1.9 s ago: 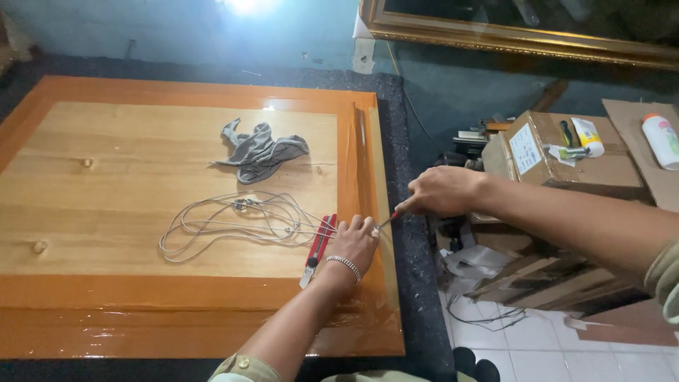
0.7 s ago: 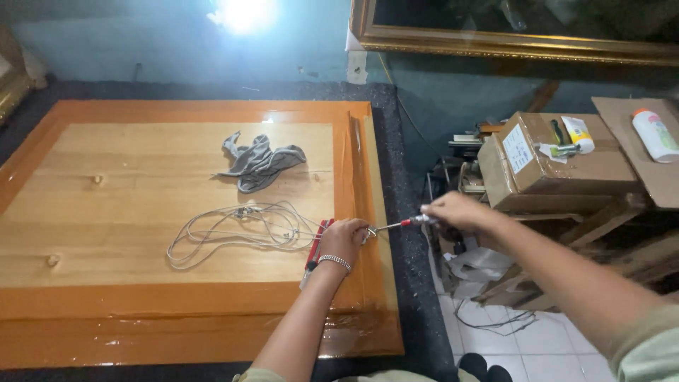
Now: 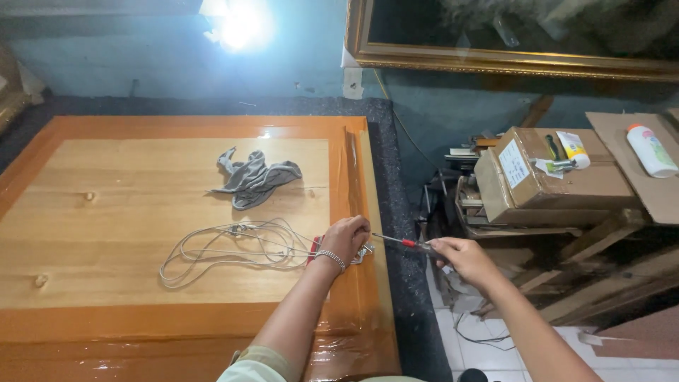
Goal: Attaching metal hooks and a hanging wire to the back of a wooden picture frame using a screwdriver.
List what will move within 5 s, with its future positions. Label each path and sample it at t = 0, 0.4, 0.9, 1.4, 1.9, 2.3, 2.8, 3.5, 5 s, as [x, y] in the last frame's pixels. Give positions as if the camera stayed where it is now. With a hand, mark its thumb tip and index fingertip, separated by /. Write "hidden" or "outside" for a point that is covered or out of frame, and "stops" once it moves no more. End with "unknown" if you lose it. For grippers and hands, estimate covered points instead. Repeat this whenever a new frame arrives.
red-collared screwdriver: [412, 244] [409, 242] [407, 240] [399, 238] [391, 233] [385, 232] [382, 234] stops
left hand: [367, 235]/[367, 230] [366, 240]/[368, 229] [366, 240]/[368, 228] [365, 242]/[367, 230] [358, 244]/[369, 229] [357, 244]/[371, 228] [355, 241]/[370, 220] [368, 281]/[362, 251] [370, 284]/[364, 251]
right hand: [436, 245]/[428, 246] [429, 241]/[425, 241] [427, 240]/[424, 240] [420, 250]/[410, 234] [411, 237]/[397, 228] [407, 234]/[392, 226] [396, 233]/[392, 234] [370, 212]/[396, 210] [377, 216]/[392, 223]

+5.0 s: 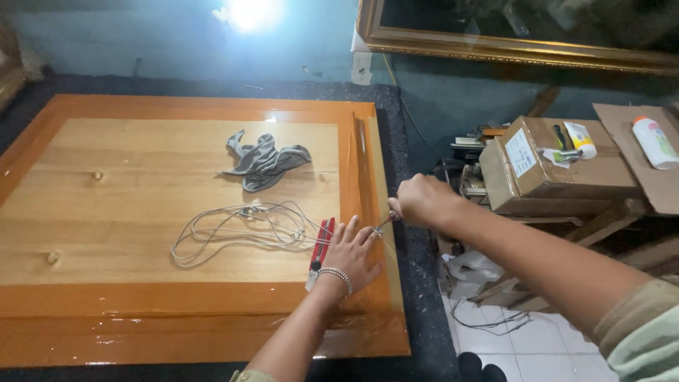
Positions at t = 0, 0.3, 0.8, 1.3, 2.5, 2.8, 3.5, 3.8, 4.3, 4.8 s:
right hand: [392, 201]/[405, 208] [406, 213]/[395, 219] [400, 211]/[394, 213] [395, 202]/[399, 205] [409, 215]/[402, 218] [390, 203]/[397, 188] [407, 212]/[393, 220] [390, 209]/[405, 190] [406, 217]/[400, 192] [391, 209]/[402, 195]

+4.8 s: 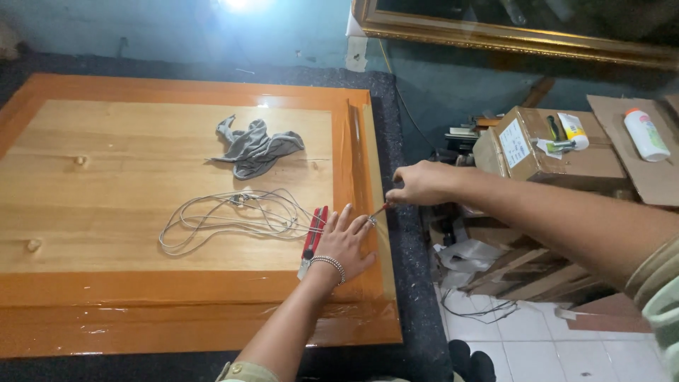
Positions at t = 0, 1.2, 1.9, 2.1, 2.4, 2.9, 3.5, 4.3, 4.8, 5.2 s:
right hand: [384, 198]/[396, 183] [413, 199]/[392, 208] [410, 211]/[387, 209] [398, 196]/[401, 190] [416, 216]/[391, 217] [419, 223]/[397, 225] [407, 217]/[386, 214] [392, 207]/[400, 196] [396, 209]/[392, 200] [398, 214]/[387, 211]

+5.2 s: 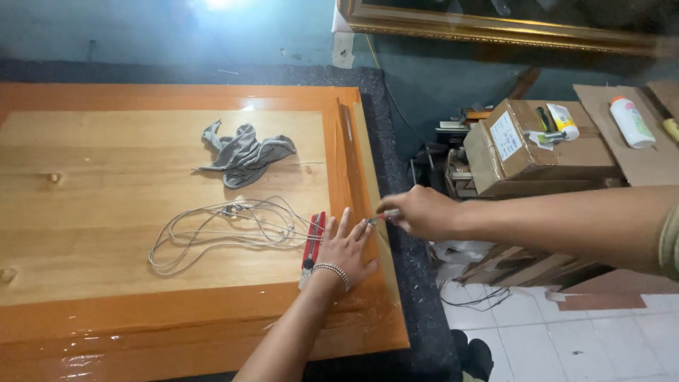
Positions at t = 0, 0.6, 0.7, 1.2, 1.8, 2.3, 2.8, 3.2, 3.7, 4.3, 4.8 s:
red-collared screwdriver: [386, 215] [388, 216] [384, 212] [385, 216] [381, 215] [391, 211] [383, 209] [384, 214] [389, 208] [390, 204] [449, 202]
left hand: [380, 264]/[372, 225] [376, 262]/[371, 225] [376, 263]/[371, 225] [378, 263]/[371, 225] [376, 263]/[369, 225] [376, 264]/[368, 226] [375, 263]/[368, 225] [376, 264]/[370, 226] [378, 263]/[371, 224] [375, 260]/[371, 223] [398, 252]/[381, 215]
right hand: [399, 216]/[386, 213] [401, 220]/[388, 220] [388, 211]/[383, 206] [386, 218]/[377, 219] [412, 211]/[387, 217] [404, 224]/[396, 204] [388, 211]/[386, 200] [403, 217]/[397, 222] [392, 202]/[396, 199] [387, 206]/[383, 200] [455, 223]/[444, 214]

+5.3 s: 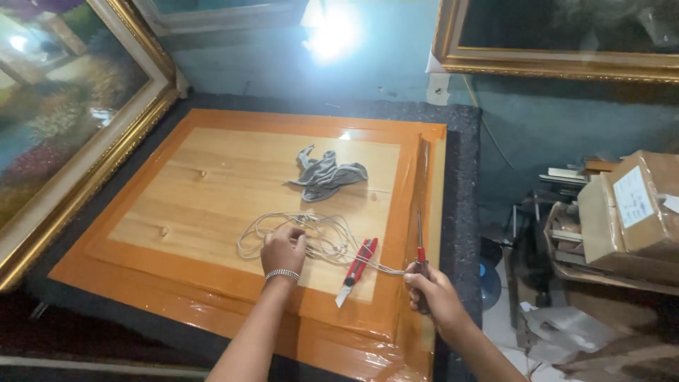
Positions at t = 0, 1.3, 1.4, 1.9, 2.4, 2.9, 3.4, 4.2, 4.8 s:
red-collared screwdriver: [421, 257] [326, 245] [343, 223] [360, 184] [327, 233] [310, 233] [319, 230] [348, 211] [360, 188]
red utility knife: [358, 267] [311, 255] [326, 232] [339, 203] [317, 197] stops
white hanging wire: [314, 239] [317, 232] [319, 231] [321, 239] [316, 239] [313, 239] [314, 236] [295, 240] [320, 244]
small metal hook: hidden [270, 212] [268, 212] [271, 228] stops
left hand: [300, 238]/[304, 237] [271, 213]/[269, 211] [272, 216]/[271, 210] [276, 229]/[279, 223] [276, 229]/[279, 222] [272, 231]/[273, 224] [269, 229]/[271, 225] [321, 240]/[341, 235] [273, 229]/[269, 221]
right hand: [406, 277]/[409, 275] [327, 260]/[325, 253] [332, 236]/[334, 231] [352, 200]/[356, 201] [330, 242]/[332, 242] [313, 245]/[314, 238] [325, 244]/[330, 243] [341, 222]/[342, 228] [353, 209]/[356, 215]

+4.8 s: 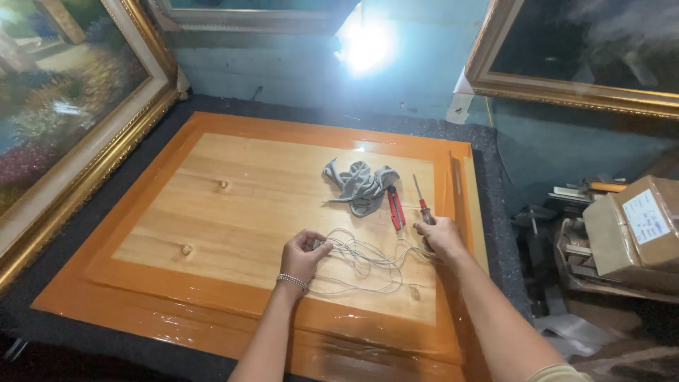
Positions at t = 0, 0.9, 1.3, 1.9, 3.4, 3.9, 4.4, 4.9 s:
red-collared screwdriver: [423, 206] [413, 210] [386, 227] [303, 204] [173, 198] [175, 180] [174, 180] [141, 176]
white hanging wire: [363, 262] [357, 266] [360, 263] [295, 263] [188, 256] [160, 250] [189, 257] [153, 255]
small metal hook: [316, 244] [317, 245] [324, 237] [183, 208] [124, 211] [126, 210] [127, 209] [132, 200]
left hand: [331, 248]/[325, 240] [330, 252]/[322, 238] [335, 245]/[330, 236] [191, 206]/[185, 206] [123, 210]/[122, 212] [105, 192]/[106, 193] [131, 212]/[118, 213] [129, 208]/[129, 204]
right hand: [416, 227]/[419, 233] [412, 231]/[413, 226] [397, 243]/[397, 240] [304, 221]/[312, 217] [165, 214]/[179, 212] [163, 200]/[174, 200] [160, 201]/[169, 199] [129, 198]/[136, 196]

